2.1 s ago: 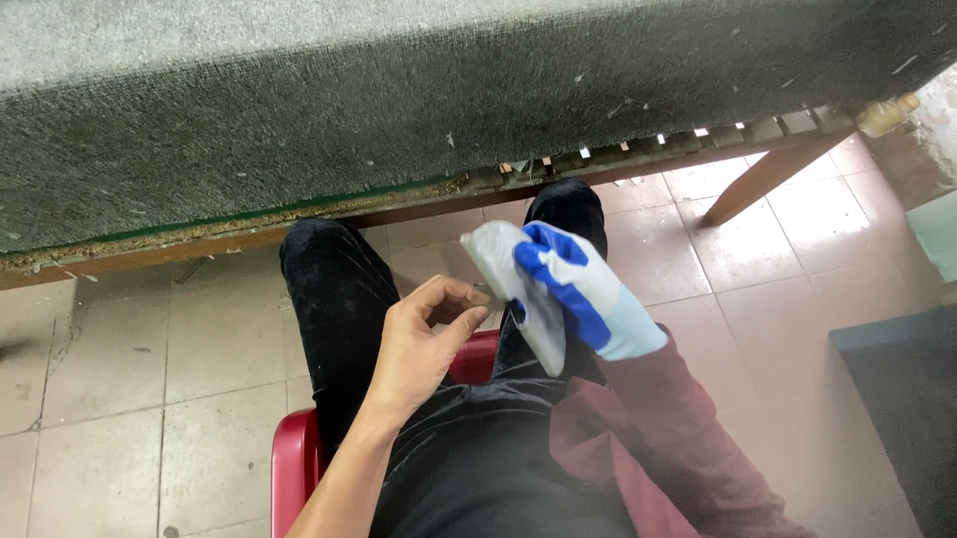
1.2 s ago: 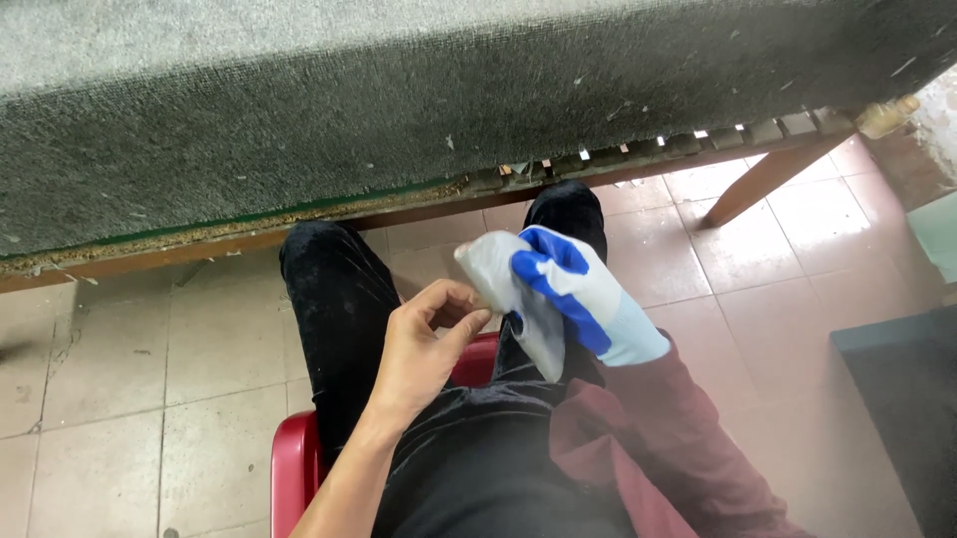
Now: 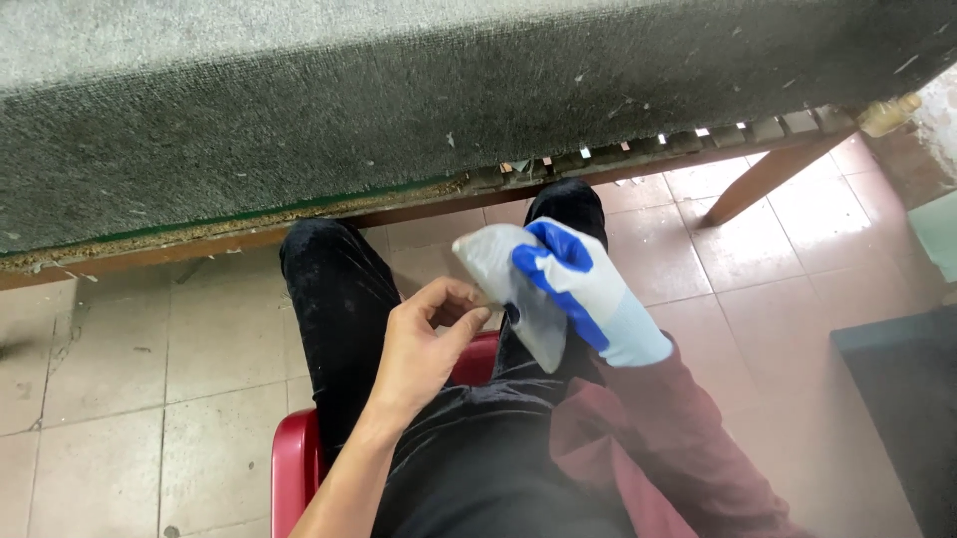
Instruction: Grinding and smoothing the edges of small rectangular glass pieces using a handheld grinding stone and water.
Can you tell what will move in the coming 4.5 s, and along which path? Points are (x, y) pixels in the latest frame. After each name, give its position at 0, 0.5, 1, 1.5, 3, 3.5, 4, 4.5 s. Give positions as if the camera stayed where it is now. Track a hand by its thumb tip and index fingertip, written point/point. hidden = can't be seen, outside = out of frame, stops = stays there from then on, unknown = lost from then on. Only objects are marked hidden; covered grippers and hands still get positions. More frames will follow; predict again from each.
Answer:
half-round grey grinding stone: (516, 291) (510, 296) (512, 302) (483, 296) (504, 314) (506, 296) (499, 287) (467, 300)
small rectangular glass piece: (481, 302) (476, 303) (476, 306) (455, 311) (477, 320) (478, 311) (449, 283) (426, 270)
left hand: (487, 315)/(485, 309) (485, 315)/(484, 308) (487, 315)/(484, 309) (470, 296)/(461, 286) (475, 309)/(474, 311) (481, 314)/(479, 312) (457, 288)/(452, 286) (449, 281)/(434, 286)
right hand: (517, 251)/(518, 260) (513, 251)/(513, 262) (514, 249)/(516, 261) (490, 273)/(493, 268) (496, 268)/(493, 278) (508, 246)/(504, 262) (507, 249)/(509, 252) (482, 284)/(493, 269)

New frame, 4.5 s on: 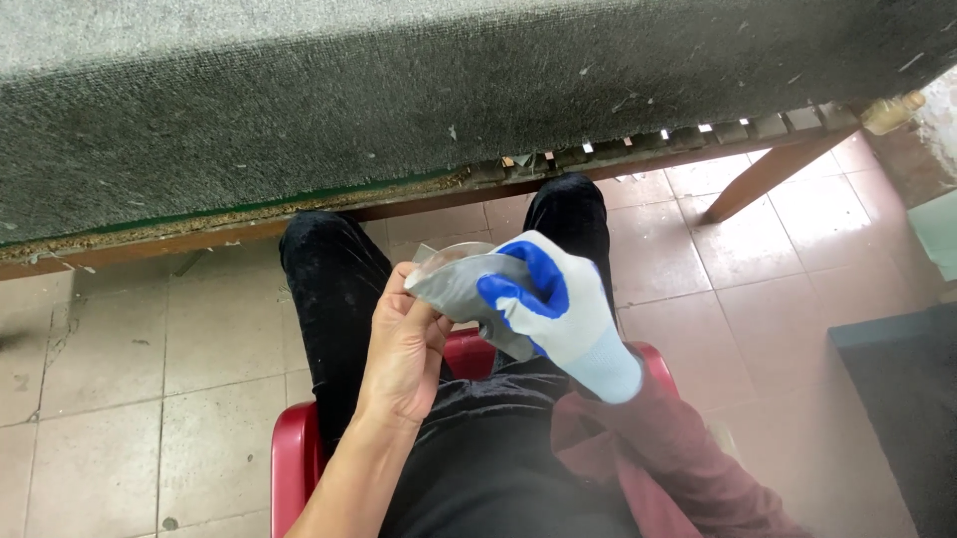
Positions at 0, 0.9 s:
half-round grey grinding stone: (470, 293) (471, 224)
left hand: (452, 274)/(437, 279) (435, 256)/(424, 260)
right hand: (485, 278)/(496, 263) (494, 220)/(507, 201)

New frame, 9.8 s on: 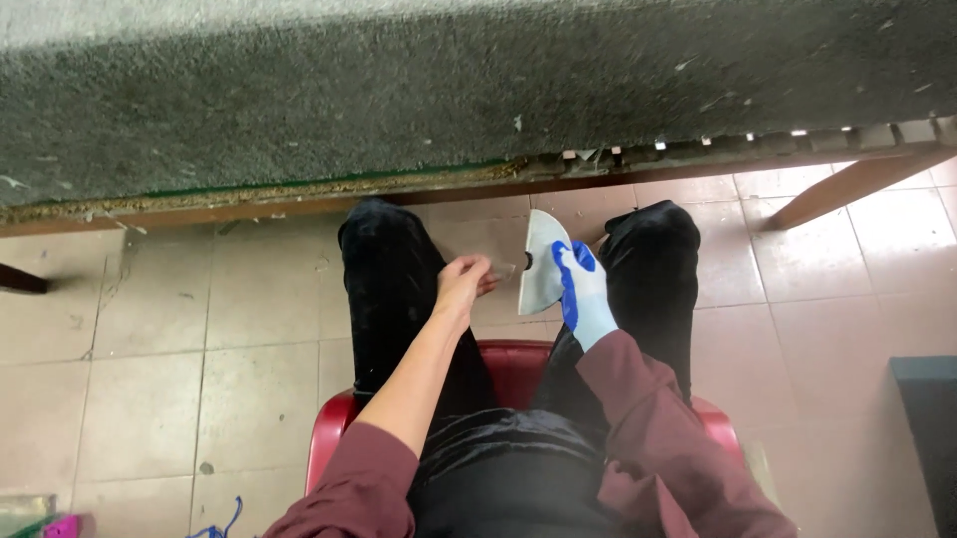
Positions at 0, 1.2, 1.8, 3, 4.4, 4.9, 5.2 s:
half-round grey grinding stone: (541, 263) (516, 288) stops
left hand: (490, 261)/(487, 260) (494, 272)/(498, 261) (501, 276)/(501, 273) (503, 281)/(505, 277) stops
right hand: (556, 246)/(558, 249) (524, 262)/(536, 255) (526, 258)/(534, 256) (526, 260)/(531, 259) (532, 258)/(535, 262) (527, 260)/(529, 262) (523, 259)/(527, 261)

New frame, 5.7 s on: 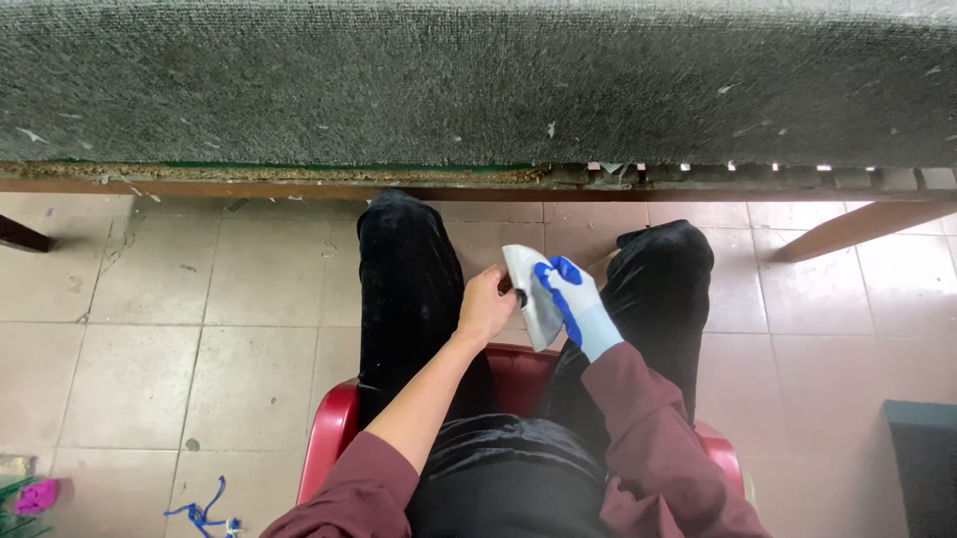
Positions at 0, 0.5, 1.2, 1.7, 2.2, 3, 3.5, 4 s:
half-round grey grinding stone: (532, 296) (542, 287) (546, 291) (547, 287) (555, 277) (551, 284) (545, 287) (539, 293)
right hand: (545, 264)/(546, 265) (555, 263)/(552, 264) (555, 273)/(557, 273) (559, 275)/(561, 273) (564, 267)/(566, 266) (560, 267)/(562, 268) (561, 270)/(561, 271) (549, 265)/(551, 267)

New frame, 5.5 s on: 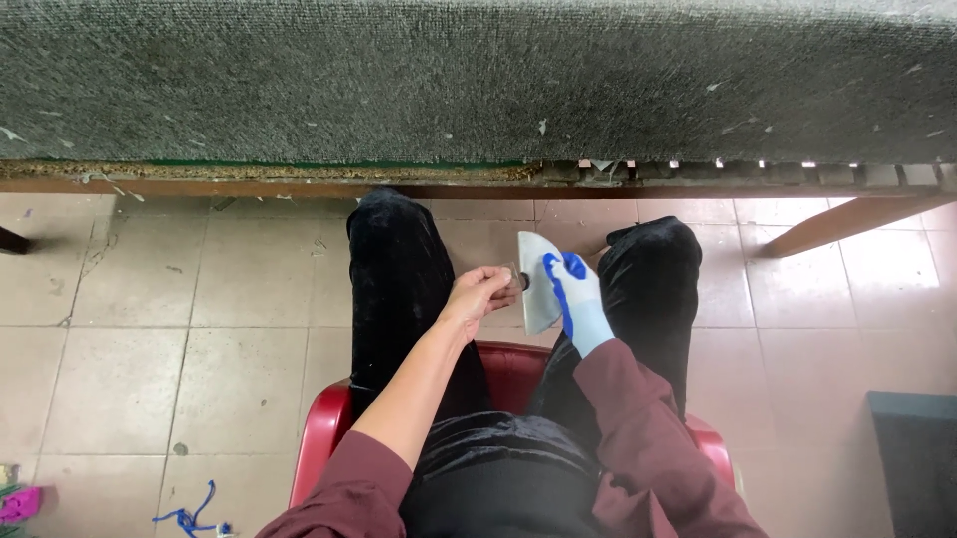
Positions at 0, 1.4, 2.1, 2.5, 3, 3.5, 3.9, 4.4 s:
half-round grey grinding stone: (538, 281) (538, 284) (527, 293) (546, 273) (561, 268) (533, 287) (529, 287) (523, 288)
right hand: (547, 262)/(550, 263) (552, 266)/(551, 268) (534, 261)/(539, 263) (548, 256)/(546, 252) (572, 244)/(563, 255) (549, 259)/(547, 265) (541, 258)/(543, 261) (535, 257)/(535, 260)

